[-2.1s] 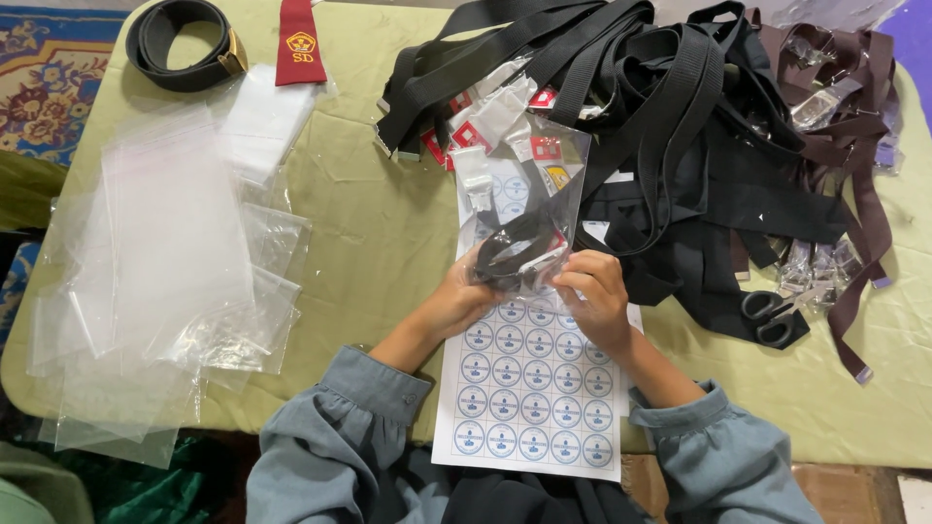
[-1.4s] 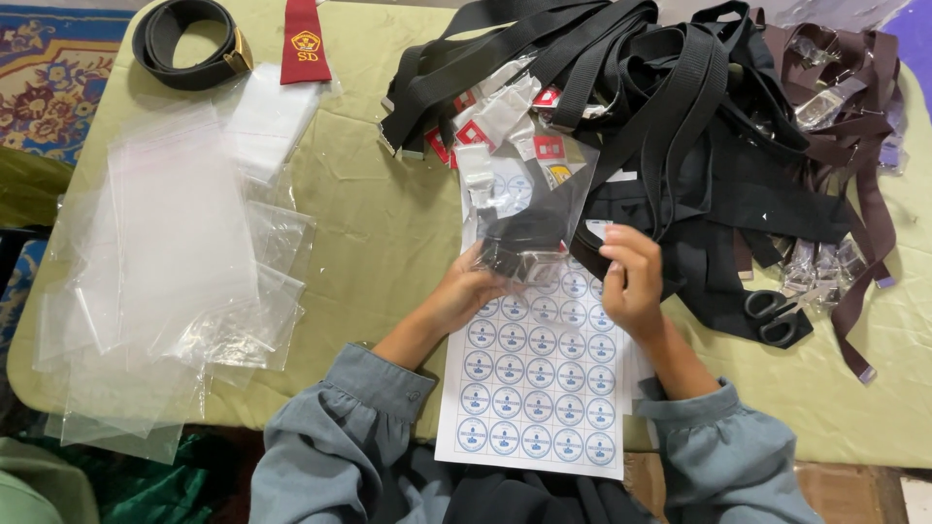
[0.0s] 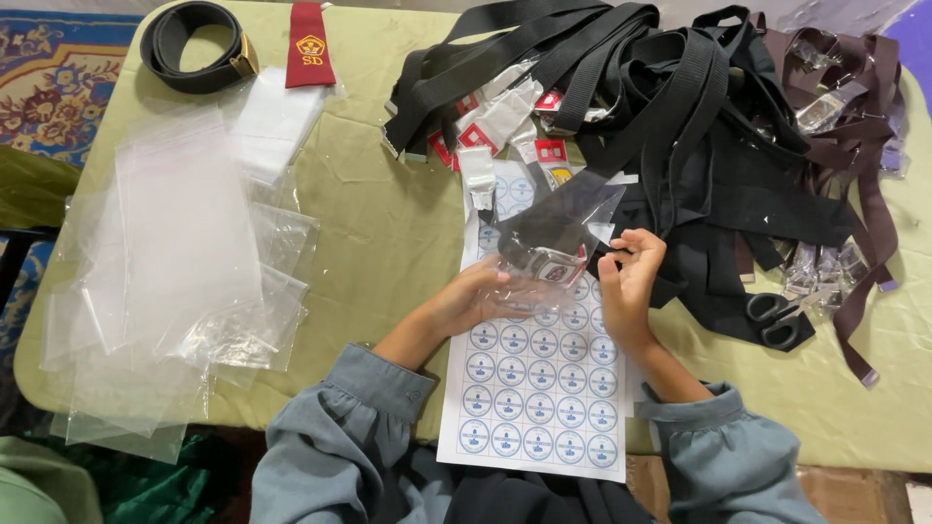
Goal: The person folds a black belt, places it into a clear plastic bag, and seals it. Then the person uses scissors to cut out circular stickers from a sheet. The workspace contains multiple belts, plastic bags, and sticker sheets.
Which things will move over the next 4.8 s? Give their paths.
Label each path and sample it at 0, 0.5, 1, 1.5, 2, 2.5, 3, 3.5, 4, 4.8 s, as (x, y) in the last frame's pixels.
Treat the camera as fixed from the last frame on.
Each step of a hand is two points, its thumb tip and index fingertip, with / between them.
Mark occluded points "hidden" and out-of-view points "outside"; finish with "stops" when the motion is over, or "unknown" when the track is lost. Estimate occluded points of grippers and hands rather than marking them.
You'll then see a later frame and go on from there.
rolled black belt: (543, 256) (531, 236) (545, 257) (529, 256) (521, 268) (527, 269) (526, 258) (532, 249) (531, 250) (525, 253)
clear plastic bag: (555, 240) (546, 237) (550, 255) (543, 263) (538, 264) (537, 269) (537, 266) (537, 269) (531, 271) (528, 282)
left hand: (509, 272)/(524, 259) (499, 269)/(518, 249) (520, 309)/(539, 282) (511, 288)/(516, 243) (513, 286)/(518, 237) (525, 309)/(528, 238) (521, 291)/(519, 263) (515, 285)/(522, 258) (488, 245)/(517, 253) (511, 282)/(506, 250)
right hand: (606, 256)/(630, 238) (580, 260)/(564, 275) (572, 262)/(559, 247) (554, 274)/(558, 245) (554, 286)/(549, 262) (542, 291)/(543, 257) (551, 280)/(555, 263) (560, 273)/(554, 270) (585, 259)/(567, 252) (580, 264)/(577, 260)

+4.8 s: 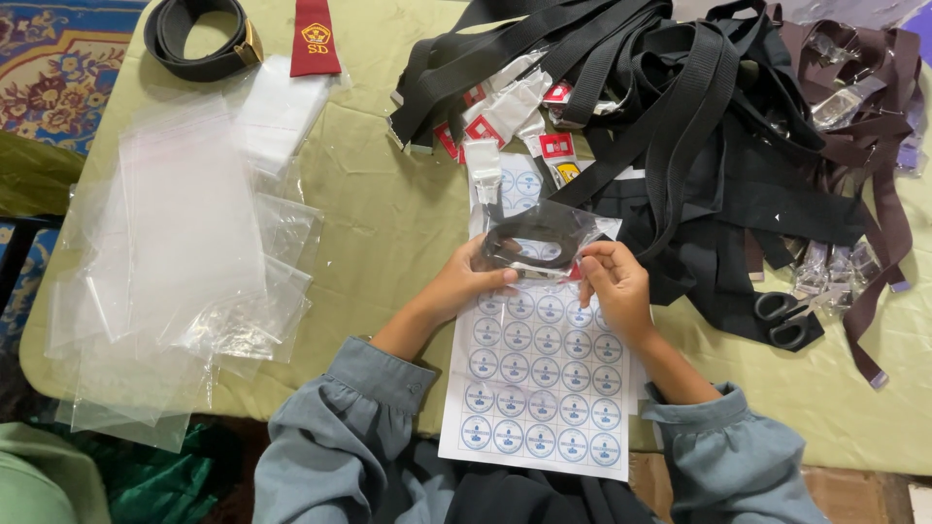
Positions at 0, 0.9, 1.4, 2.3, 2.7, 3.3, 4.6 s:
rolled black belt: (532, 247) (536, 252) (532, 246) (539, 258) (540, 261) (519, 241) (518, 228)
clear plastic bag: (534, 277) (536, 288) (536, 283) (539, 287) (540, 286) (535, 279) (583, 249)
left hand: (517, 277)/(512, 244) (524, 279)/(520, 228) (524, 275)/(519, 226) (529, 283)/(520, 235) (525, 281)/(524, 250) (505, 255)/(515, 243) (497, 251)/(522, 220)
right hand: (587, 260)/(584, 255) (594, 252)/(589, 260) (599, 260)/(582, 245) (568, 277)/(566, 240) (568, 281)/(568, 235) (627, 236)/(589, 222) (567, 284)/(555, 256)

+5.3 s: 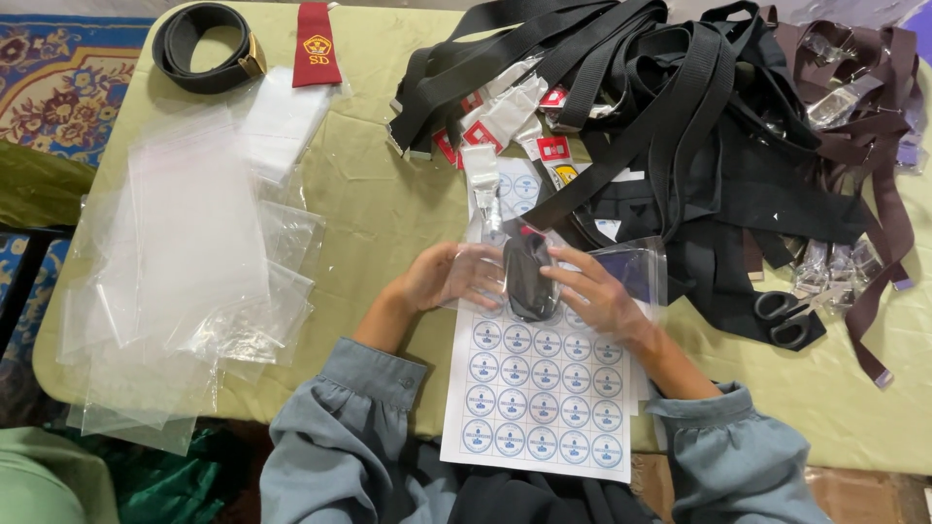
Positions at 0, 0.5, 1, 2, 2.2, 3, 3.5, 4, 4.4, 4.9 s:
rolled black belt: (529, 275) (533, 277) (537, 282) (533, 277) (538, 272) (520, 292) (474, 243) (475, 245) (480, 250) (492, 266)
clear plastic bag: (568, 277) (579, 285) (585, 294) (589, 309) (592, 310) (600, 320) (560, 243) (561, 245) (565, 248) (570, 272)
left hand: (467, 247)/(511, 256) (440, 231)/(528, 234) (542, 357)/(552, 263) (601, 379)/(601, 321) (524, 348)/(525, 244) (509, 289)/(533, 285) (467, 239)/(477, 233) (477, 244)/(482, 238) (489, 263)/(495, 230) (484, 256)/(500, 238)
right hand: (553, 291)/(539, 270) (557, 288)/(546, 276) (559, 299)/(555, 284) (546, 309)/(548, 285) (555, 302)/(558, 280) (537, 314)/(533, 292) (601, 286)/(583, 292) (625, 308)/(619, 304) (665, 225)/(650, 221) (681, 240)/(637, 217)

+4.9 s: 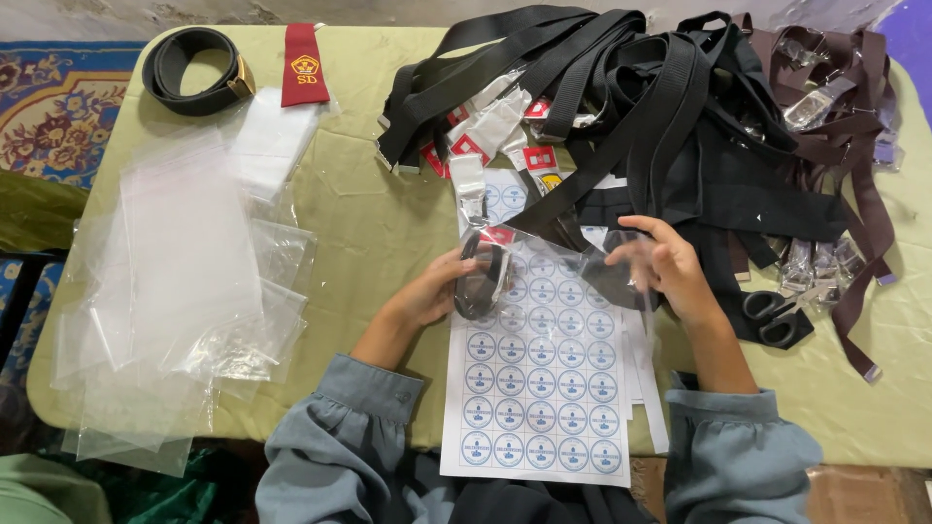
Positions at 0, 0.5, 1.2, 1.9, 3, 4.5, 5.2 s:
rolled black belt: (482, 274) (487, 269) (524, 280) (527, 280) (527, 280) (527, 280) hidden
clear plastic bag: (559, 277) (558, 267) (579, 274) (597, 263) (597, 263) (597, 263) hidden
black-handled scissors: (781, 311) (781, 311) (781, 311) (778, 320) (804, 368) (553, 264) (588, 199)
sheet of round blue stickers: (540, 376) (540, 376) (540, 376) (540, 376) (535, 368) (466, 322) (636, 274)
left hand: (474, 264)/(489, 245) (483, 275)/(490, 249) (496, 277)/(501, 247) (470, 258)/(481, 255) (505, 371)/(453, 300) (413, 322)/(426, 282) (518, 266)/(517, 279)
right hand: (665, 242)/(623, 220) (620, 262)/(635, 212) (658, 262)/(663, 205) (775, 312)/(793, 310) (788, 396)/(831, 365) (571, 291)/(527, 246) (591, 226)/(577, 188)

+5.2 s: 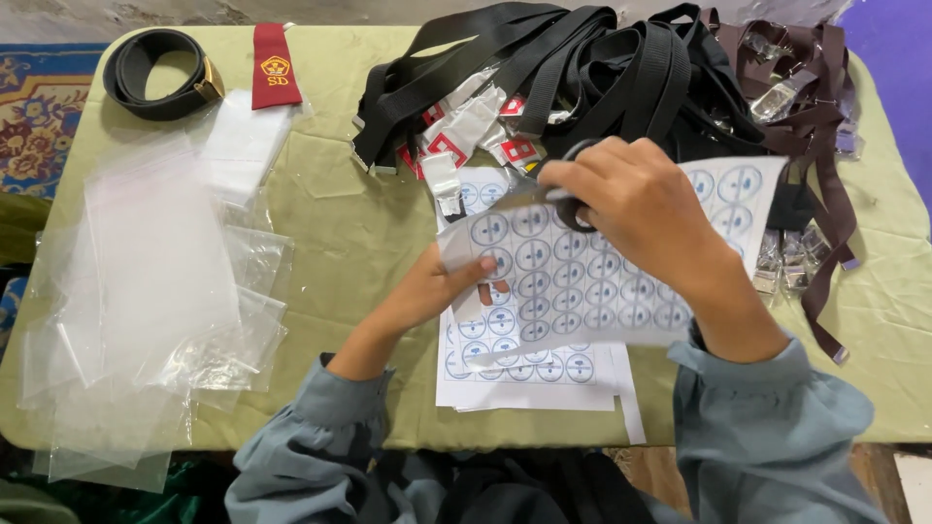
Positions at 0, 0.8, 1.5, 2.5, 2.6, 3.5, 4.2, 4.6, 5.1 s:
black-handled scissors: (556, 195) (521, 331) (527, 322) stops
sheet of round blue stickers: (604, 269) (579, 251) stops
left hand: (494, 264)/(494, 277) (477, 279)/(476, 277) (489, 280)/(490, 292) (492, 280)/(489, 295) (489, 282)/(488, 295) (495, 278)/(488, 302) stops
right hand: (564, 221)/(549, 184) (519, 336)/(502, 347) (521, 332)/(508, 328) stops

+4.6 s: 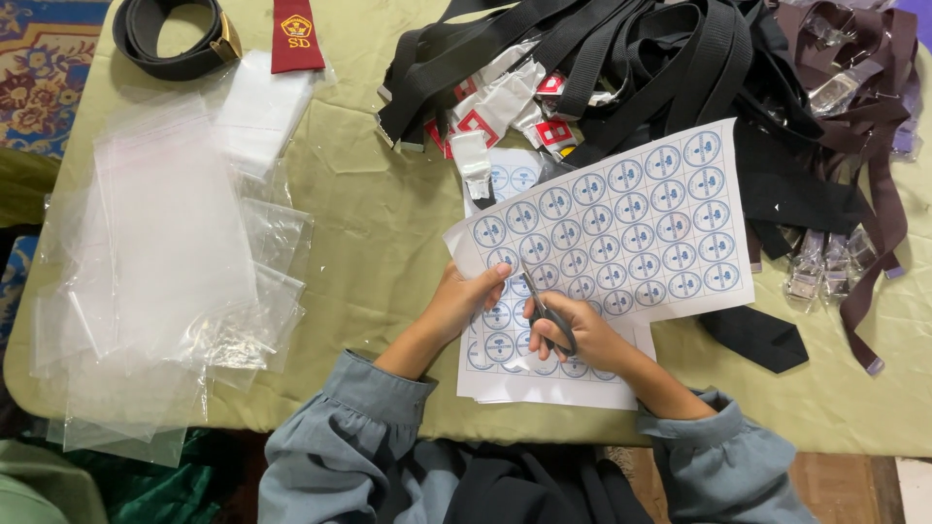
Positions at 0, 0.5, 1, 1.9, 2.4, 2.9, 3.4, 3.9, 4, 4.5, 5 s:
sheet of round blue stickers: (607, 236) (608, 236) (609, 237) (606, 235) (606, 235) (614, 253) (613, 277) stops
left hand: (512, 261)/(501, 290) (509, 265)/(499, 289) (508, 266)/(499, 287) (509, 267)/(506, 286) (509, 270)/(506, 286) (509, 272)/(506, 285) (518, 287)/(515, 291) (518, 284)/(518, 300) stops

